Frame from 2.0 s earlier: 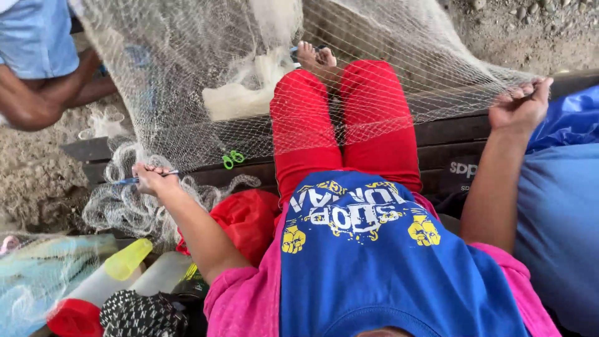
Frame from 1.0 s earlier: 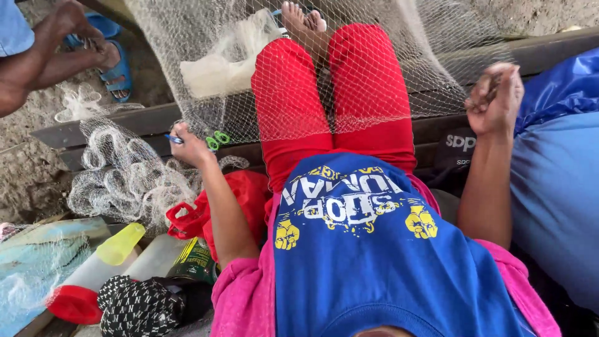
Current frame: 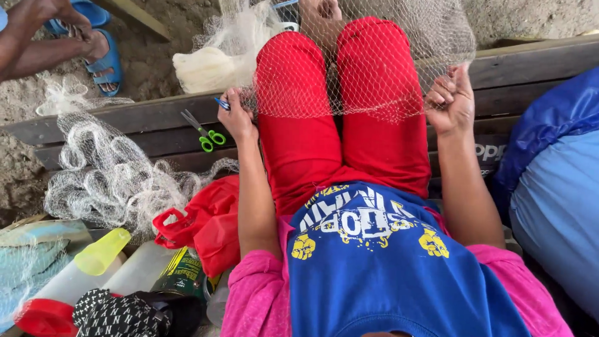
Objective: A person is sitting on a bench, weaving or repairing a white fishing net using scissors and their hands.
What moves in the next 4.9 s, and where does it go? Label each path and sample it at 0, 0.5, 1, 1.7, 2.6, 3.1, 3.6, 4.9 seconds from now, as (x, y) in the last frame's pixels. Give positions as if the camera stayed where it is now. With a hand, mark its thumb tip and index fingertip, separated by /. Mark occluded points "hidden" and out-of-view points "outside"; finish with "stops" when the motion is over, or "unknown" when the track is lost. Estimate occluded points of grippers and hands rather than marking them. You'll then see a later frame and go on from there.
white fishing net: (342, 56) (335, 68) (334, 73) (336, 95) (288, 87) (296, 91) (296, 88) (333, 131)
blue netting needle: (227, 107) (229, 120) (220, 155) (275, 143) (200, 154) (206, 147) (204, 145) (207, 137)
left hand: (232, 91)/(239, 92) (225, 97)/(235, 100) (216, 131)/(206, 126) (279, 124)/(278, 118) (208, 142)/(208, 136) (217, 132)/(218, 127) (216, 131)/(218, 126) (217, 122)/(219, 113)
right hand: (463, 66)/(454, 70) (423, 102)/(430, 99) (412, 92)/(356, 95) (376, 141)/(371, 146) (384, 99)/(378, 103) (364, 105)/(362, 104) (364, 107)/(366, 109) (372, 164)/(377, 166)

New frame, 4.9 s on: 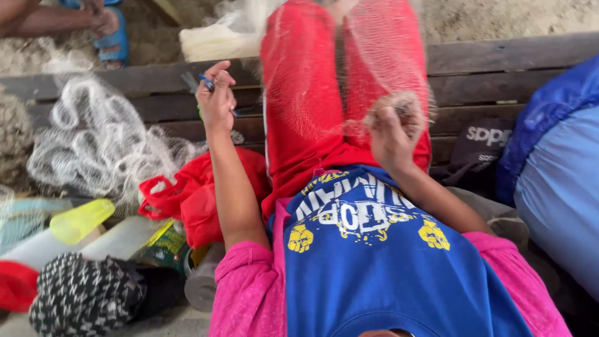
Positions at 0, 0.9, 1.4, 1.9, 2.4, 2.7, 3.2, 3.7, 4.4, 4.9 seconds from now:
white fishing net: (344, 70) (363, 83) (380, 102) (388, 124) (387, 109) (382, 120) (375, 121) (376, 120) (369, 122) (370, 117)
green-handled scissors: (194, 87) (202, 96) (208, 100) (314, 160) (397, 196) (399, 193) (384, 178) (374, 174) (369, 175) (350, 177)
blue netting needle: (212, 88) (211, 103) (202, 101) (283, 142) (358, 196) (368, 187) (358, 173) (352, 164) (352, 169) (329, 180)
left hand: (223, 72)/(226, 65) (214, 105)/(197, 96) (216, 106)/(215, 106) (321, 143)/(315, 121) (374, 190)/(385, 167) (401, 181)/(392, 152) (388, 164)/(379, 142) (380, 161)/(374, 140) (380, 164)/(372, 144) (354, 165)/(347, 149)
right hand: (382, 107)/(387, 111) (424, 111)/(423, 109) (451, 139)/(453, 136) (456, 159)/(459, 161) (455, 156)/(459, 152) (421, 169)/(421, 161) (433, 160)/(431, 159) (434, 162)/(432, 161) (418, 158)/(416, 155) (428, 147)/(426, 149)

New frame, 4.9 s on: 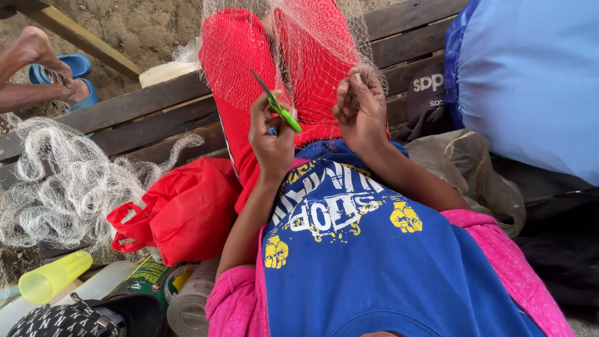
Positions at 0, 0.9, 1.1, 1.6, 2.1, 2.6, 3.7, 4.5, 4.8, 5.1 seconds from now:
white fishing net: (290, 58) (286, 63) (285, 64) (285, 62) (283, 60) (282, 60) (285, 58) (283, 72) (279, 64) (286, 60)
green-handled scissors: (276, 104) (276, 116) (278, 115) (279, 113) (286, 124) (284, 124) (157, 122) (166, 118) stops
blue netting needle: (272, 131) (272, 142) (273, 143) (276, 146) (283, 158) (281, 157) (167, 154) (188, 122) (196, 110) (282, 129)
left hand: (294, 112)/(277, 93) (288, 124)/(273, 105) (288, 123)/(277, 103) (284, 127)/(270, 105) (277, 138)/(282, 114) (272, 136)/(279, 112) (186, 118)/(152, 105) (167, 126)/(158, 125) (208, 93)/(207, 89) (297, 113)/(295, 100)
right hand: (355, 76)/(353, 78) (327, 116)/(326, 112) (320, 118)/(323, 112) (321, 111)/(318, 107) (315, 105)/(311, 105) (313, 107)/(312, 104) (327, 87)/(325, 88) (330, 85)/(328, 92) (328, 90)/(327, 92) (332, 98)/(330, 97)

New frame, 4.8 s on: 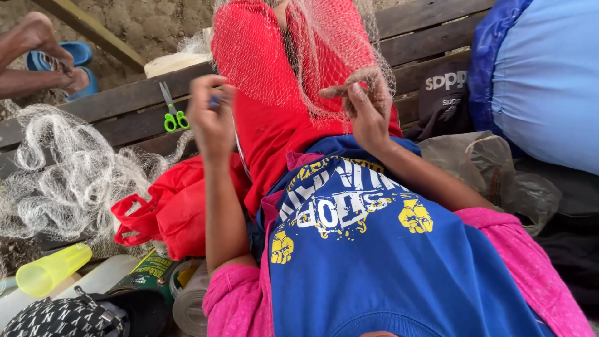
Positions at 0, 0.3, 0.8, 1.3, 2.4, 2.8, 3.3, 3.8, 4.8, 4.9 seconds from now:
white fishing net: (304, 56) (311, 52) (320, 50) (320, 47) (322, 50) (317, 48) stops
blue netting needle: (214, 101) (306, 122) (321, 114) (300, 110) (334, 92) (331, 92) (331, 95) (339, 96) (341, 95) (363, 117)
left hand: (228, 83)/(226, 80) (322, 106)/(321, 93) (336, 96)/(328, 86) (320, 95)/(312, 79) (320, 107)/(326, 90) (319, 108)/(324, 90) (321, 105)/(326, 88) (327, 103)/(335, 88) (344, 92)/(342, 79) (361, 111)/(368, 98)
right hand: (354, 84)/(352, 87) (353, 93)/(351, 93) (350, 94)/(345, 97) (355, 84)/(349, 87) (374, 84)/(371, 85) (358, 93)/(355, 91) (343, 93)/(344, 88) (338, 99)/(346, 91) (350, 90)/(358, 85) (351, 87)/(361, 84)

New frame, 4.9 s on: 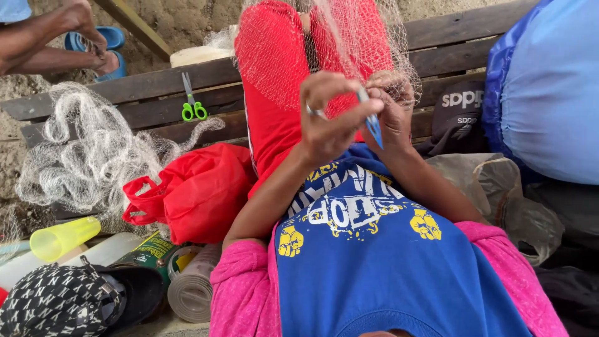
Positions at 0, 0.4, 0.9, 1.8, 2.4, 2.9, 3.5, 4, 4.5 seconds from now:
white fishing net: (332, 51) (328, 59) (332, 59) (345, 52) (346, 51) (350, 51) (335, 49) (333, 46) (327, 50)
blue netting needle: (371, 120) (391, 141) (421, 176) (426, 181) (428, 184) (436, 189) (442, 197) (448, 197) (463, 200)
left hand: (369, 113)/(378, 101) (402, 164)/(410, 159) (409, 173)/(429, 164) (420, 171)/(428, 170) (421, 179)/(440, 170) (427, 183)/(446, 175) (429, 189)/(447, 182) (435, 188)/(453, 182) (453, 196)/(473, 191)
right hand: (364, 91)/(374, 89) (360, 90)/(366, 86) (367, 84)/(383, 73) (387, 74)/(399, 64) (408, 74)/(409, 72) (419, 79)/(426, 74) (363, 118)/(373, 87) (343, 112)/(353, 80) (349, 88)/(357, 60)

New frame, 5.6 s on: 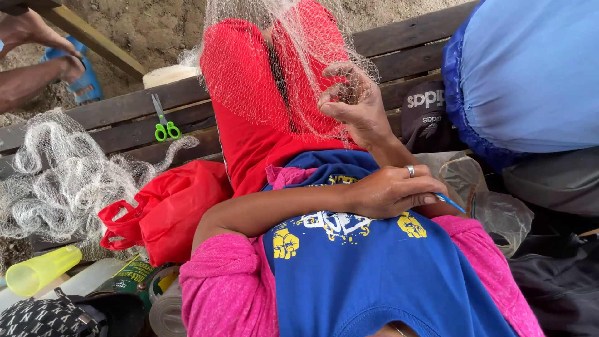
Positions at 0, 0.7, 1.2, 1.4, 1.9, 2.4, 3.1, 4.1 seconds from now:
blue netting needle: (446, 199) (466, 218) (471, 218) (470, 218) (330, 91) (310, 102) (327, 101) (277, 46)
left hand: (432, 199)/(448, 193) (450, 217)/(467, 211) (454, 217)/(472, 211) (453, 216)/(470, 210) (311, 101)/(317, 80) (295, 109)/(297, 96) (315, 106)/(320, 97) (270, 48)/(281, 49)
right hand: (321, 107)/(329, 74) (333, 88)/(336, 59) (336, 68)/(341, 36) (335, 66)/(341, 32) (339, 85)/(341, 47) (325, 102)/(331, 61) (321, 104)/(339, 56) (310, 106)/(300, 63)

